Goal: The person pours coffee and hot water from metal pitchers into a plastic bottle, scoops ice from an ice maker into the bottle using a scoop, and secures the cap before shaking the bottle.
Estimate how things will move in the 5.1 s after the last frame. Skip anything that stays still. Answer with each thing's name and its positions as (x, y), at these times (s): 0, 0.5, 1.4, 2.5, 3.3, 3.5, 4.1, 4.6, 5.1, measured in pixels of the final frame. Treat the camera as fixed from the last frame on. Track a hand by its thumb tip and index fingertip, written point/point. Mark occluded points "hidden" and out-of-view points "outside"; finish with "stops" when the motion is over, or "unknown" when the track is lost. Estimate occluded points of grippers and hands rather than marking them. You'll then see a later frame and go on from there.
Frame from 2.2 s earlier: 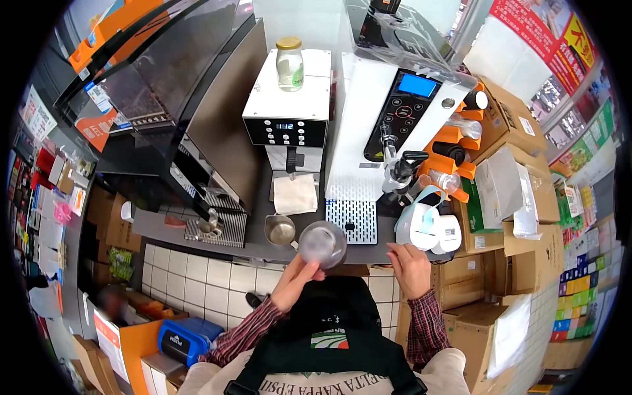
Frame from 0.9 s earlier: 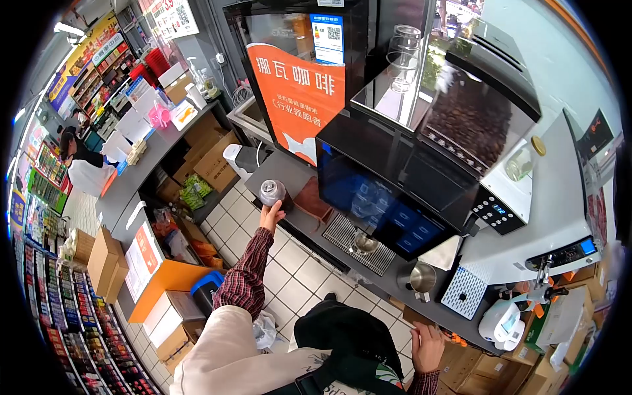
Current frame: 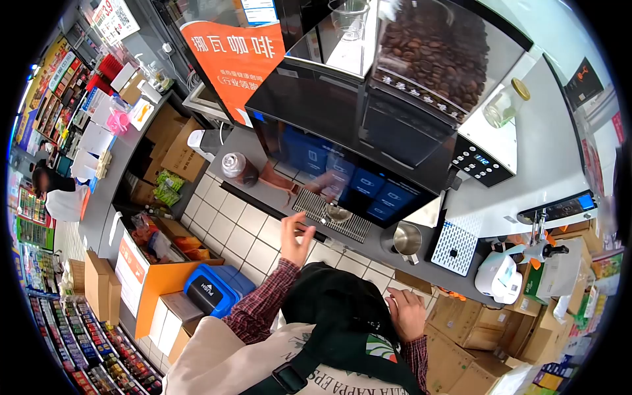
small metal pitcher: (337, 211) (340, 230) (504, 257) (493, 265) (201, 193) (200, 174) (210, 162) stops
left hand: (314, 229)/(305, 214) (324, 245)/(327, 256) (496, 264)/(489, 275) (475, 275)/(474, 283) (192, 201)/(199, 214) (190, 179)/(193, 192) (202, 163)/(203, 172) (204, 162)/(204, 172) (206, 159)/(205, 165)
right hand: (389, 300)/(392, 291) (474, 300)/(479, 293) (568, 227)/(587, 216) (561, 262)/(577, 252) (253, 257)/(250, 250) (234, 248)/(234, 240) (252, 222)/(254, 216) stops

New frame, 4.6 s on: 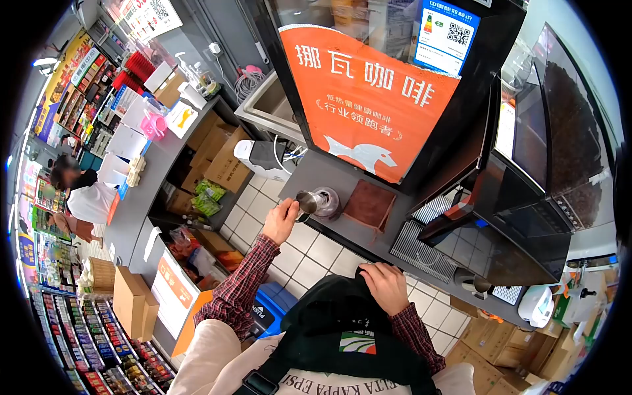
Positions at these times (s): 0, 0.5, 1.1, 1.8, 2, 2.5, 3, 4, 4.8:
left hand: (297, 202)/(293, 211) (298, 197)/(293, 202) (301, 197)/(295, 201) (304, 193)/(298, 196) stops

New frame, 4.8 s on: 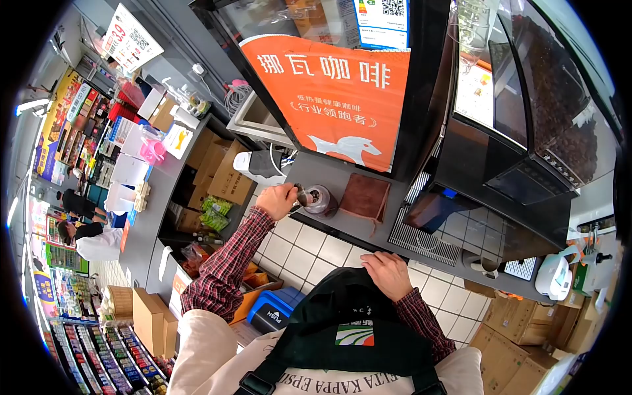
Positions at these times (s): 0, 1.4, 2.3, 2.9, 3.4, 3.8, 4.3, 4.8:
small metal pitcher: (300, 197) (313, 198) (284, 201) (535, 300) (567, 259) (561, 256) (562, 259) (562, 264)
left hand: (295, 189)/(290, 193) (317, 191)/(304, 192) (282, 202)/(282, 198) (525, 301)/(519, 309) (562, 266)/(557, 269) (554, 267)/(551, 267) (557, 266)/(552, 275) (552, 276)/(550, 278)
right hand: (366, 264)/(366, 259) (359, 270)/(361, 263) (383, 302)/(385, 297) unknown

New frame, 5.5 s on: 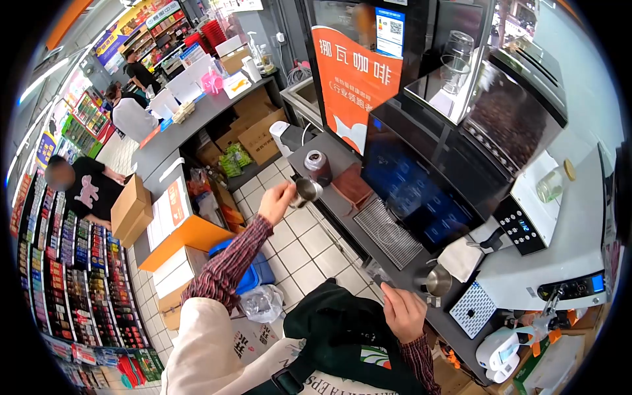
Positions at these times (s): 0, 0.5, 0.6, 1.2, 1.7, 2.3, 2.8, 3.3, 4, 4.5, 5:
small metal pitcher: (306, 190) (303, 152) (303, 150) (307, 151) (304, 149) (309, 153) (308, 151) (333, 208) (390, 230) stops
left hand: (293, 185)/(291, 196) (301, 142)/(294, 148) (302, 142)/(295, 147) (308, 144)/(303, 145) (306, 143)/(302, 144) (311, 145)/(306, 144) (311, 142)/(307, 142) (311, 198)/(309, 211) (380, 242)/(377, 241) (316, 257)/(309, 252) (259, 226)/(259, 227)
right hand: (386, 297)/(386, 286) (356, 269)/(358, 257) (355, 265)/(357, 254) (352, 264)/(355, 252) (349, 267)/(352, 256) (345, 270)/(348, 258) (344, 272)/(348, 261) (351, 281)/(356, 269) (393, 316)/(397, 307) (338, 263)/(337, 250) (335, 196)/(345, 191)

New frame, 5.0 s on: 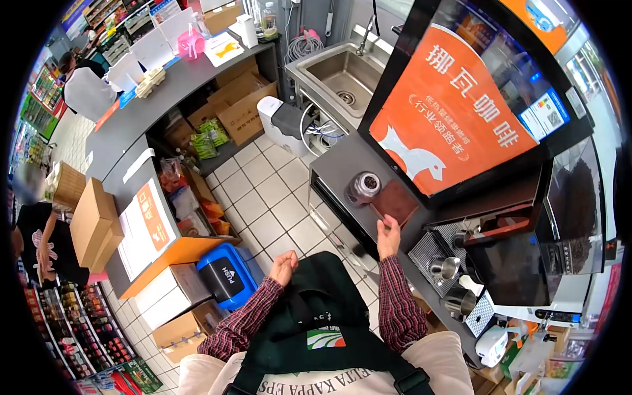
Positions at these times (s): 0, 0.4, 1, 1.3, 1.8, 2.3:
clear plastic bottle: (363, 189) (363, 189) (363, 189) (363, 189) (363, 185) (228, 127)
left hand: (292, 262)/(294, 265) (374, 248)/(371, 237) (391, 232)/(394, 218) (348, 231)/(343, 212) (360, 205)/(354, 168) (235, 140)/(216, 121)
right hand: (379, 221)/(387, 215) (393, 210)/(404, 200) (389, 216)/(399, 204) (379, 210)/(394, 188) (359, 200)/(370, 169) (230, 137)/(231, 105)

